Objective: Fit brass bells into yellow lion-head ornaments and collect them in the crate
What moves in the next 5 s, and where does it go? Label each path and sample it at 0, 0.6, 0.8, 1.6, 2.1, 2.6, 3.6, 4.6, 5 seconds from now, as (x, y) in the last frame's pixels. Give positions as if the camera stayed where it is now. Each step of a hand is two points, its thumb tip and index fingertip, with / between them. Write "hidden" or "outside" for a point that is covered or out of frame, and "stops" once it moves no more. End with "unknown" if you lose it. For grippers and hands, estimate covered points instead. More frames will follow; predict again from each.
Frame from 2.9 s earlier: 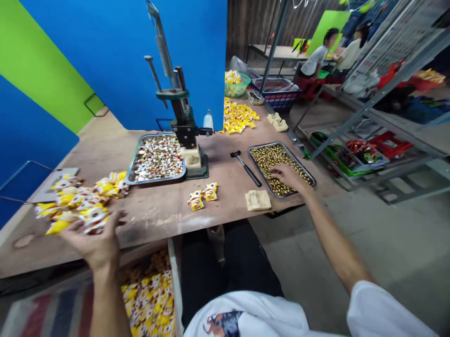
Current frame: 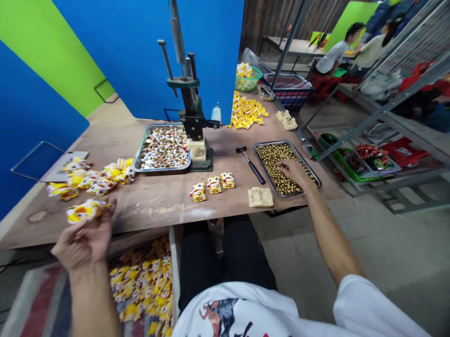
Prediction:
yellow lion-head ornament: (84, 213) (178, 210) (180, 213) (188, 219) (228, 194) (228, 187) stops
yellow lion-head ornament: hidden hidden hidden hidden hidden (105, 198) (206, 214) (206, 213) (210, 221)
left hand: (78, 215)/(78, 207) (164, 204)/(175, 194) (175, 211)/(175, 196) (191, 224)/(193, 209) (103, 196)/(71, 193) (112, 201)/(94, 200) (204, 204)/(209, 198) (202, 206)/(206, 199) (208, 215)/(213, 208)
right hand: (273, 166)/(274, 169) (197, 216)/(195, 211) (193, 218)/(191, 214) (205, 226)/(196, 224) (236, 196)/(234, 192) (273, 169)/(271, 167) (270, 163)/(272, 165) (216, 221)/(218, 218) (217, 239)/(217, 227)

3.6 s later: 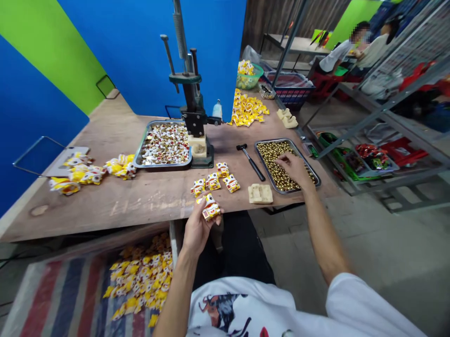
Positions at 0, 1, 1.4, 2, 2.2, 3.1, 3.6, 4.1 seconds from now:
yellow lion-head ornament: (210, 208) (212, 206) (216, 213) (212, 217) (225, 202) (223, 188) stops
yellow lion-head ornament: hidden hidden hidden hidden hidden (90, 177) (201, 195) (205, 201)
left hand: (208, 198)/(212, 192) (206, 200)/(209, 193) (212, 208)/(216, 202) (208, 206)/(217, 208) (184, 200)/(181, 195) (99, 178)/(92, 174) (195, 196)/(200, 182) (199, 201)/(201, 193)
right hand: (273, 160)/(275, 162) (220, 214)/(222, 211) (220, 231)/(220, 220) (217, 224)/(215, 218) (224, 209)/(223, 203) (262, 160)/(263, 158) (238, 188)/(237, 182) (216, 211)/(213, 206)

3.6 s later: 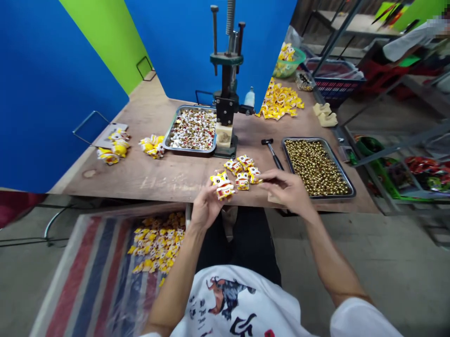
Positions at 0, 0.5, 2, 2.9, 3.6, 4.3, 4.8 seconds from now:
yellow lion-head ornament: (222, 184) (224, 192) (253, 167) stops
yellow lion-head ornament: hidden hidden (156, 153) (218, 190) (220, 199) (258, 192) (258, 179)
left hand: (218, 185)/(223, 172) (221, 190)/(223, 183) (163, 159)/(151, 158) (214, 179)/(219, 185) (214, 192)/(223, 192) (156, 159)/(145, 155) (142, 150)/(132, 141)
right hand: (262, 184)/(261, 177) (237, 202)/(235, 198) (300, 162)/(298, 161) (241, 193)/(233, 183) (234, 210)/(226, 201) (264, 195)/(263, 190) (304, 162)/(302, 162)

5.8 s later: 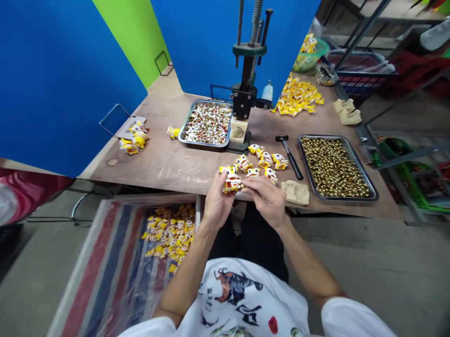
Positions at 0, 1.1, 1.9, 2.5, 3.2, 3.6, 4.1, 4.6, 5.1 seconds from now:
yellow lion-head ornament: (232, 181) (243, 161) (252, 162) stops
yellow lion-head ornament: hidden hidden (165, 131) (234, 176) (252, 183) (244, 189) (204, 170) (218, 170) (218, 170)
yellow lion-head ornament: hidden hidden hidden hidden hidden hidden hidden (128, 145) (117, 147)
left hand: (226, 170)/(230, 171) (163, 161)/(158, 157) (164, 128)/(167, 130) (228, 171)/(234, 166) (243, 177)/(248, 171) (240, 187)/(245, 180) (208, 167)/(202, 169) (173, 154)/(163, 150) (134, 151)/(116, 144)
right hand: (244, 187)/(239, 182) (245, 170)/(243, 163) (313, 153)/(310, 153) (310, 158)/(302, 157) (253, 194)/(257, 190) (251, 199)/(248, 195) (307, 159)/(302, 158) (304, 154)/(312, 161) (331, 158)/(329, 157)

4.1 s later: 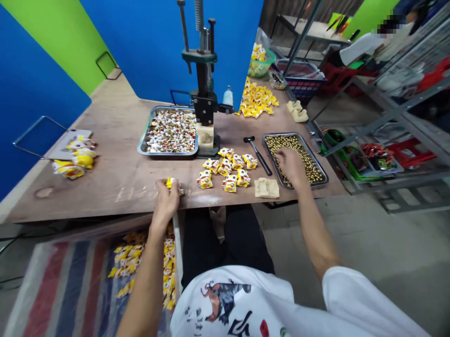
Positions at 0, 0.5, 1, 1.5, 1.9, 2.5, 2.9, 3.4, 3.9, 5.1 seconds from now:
yellow lion-head ornament: (172, 185) (190, 181) stops
yellow lion-head ornament: hidden (62, 171) (45, 176) (161, 185) (212, 199) (216, 204) (219, 207) (213, 206) (215, 203) (214, 195)
small brass bell: hidden hidden hidden (232, 182) (227, 199) (229, 201) (231, 201) (234, 203) (228, 200) hidden
left hand: (178, 180)/(172, 184) (132, 172)/(118, 170) (75, 176)/(44, 171) (166, 193)/(164, 171) (223, 208)/(216, 185) (219, 211)/(220, 189) (221, 216)/(224, 191) (222, 212)/(214, 192) unknown
right hand: (271, 159)/(267, 158) (269, 154)/(276, 159) (289, 155)/(288, 154) (233, 191)/(235, 183) (225, 209)/(229, 200) (227, 210)/(226, 206) (228, 211)/(222, 203) (234, 205)/(226, 193) (231, 202)/(225, 193) (227, 196)/(216, 192)

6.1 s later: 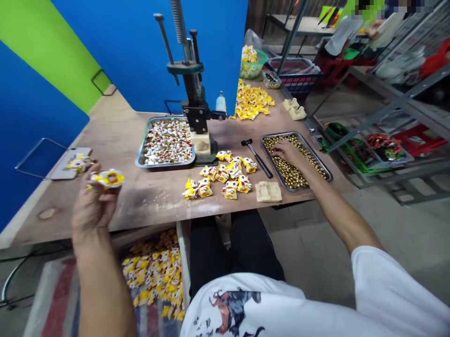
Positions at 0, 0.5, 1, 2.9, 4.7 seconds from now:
yellow lion-head ornament: (157, 198) (191, 203) (200, 227) (155, 179) (157, 183)
yellow lion-head ornament: (80, 164) (80, 164) (80, 164) (63, 159) (239, 180)
right hand: (269, 152)/(272, 151) (240, 188)/(239, 180) (214, 230)/(205, 222) (283, 159)/(285, 156) (227, 200)/(228, 178)

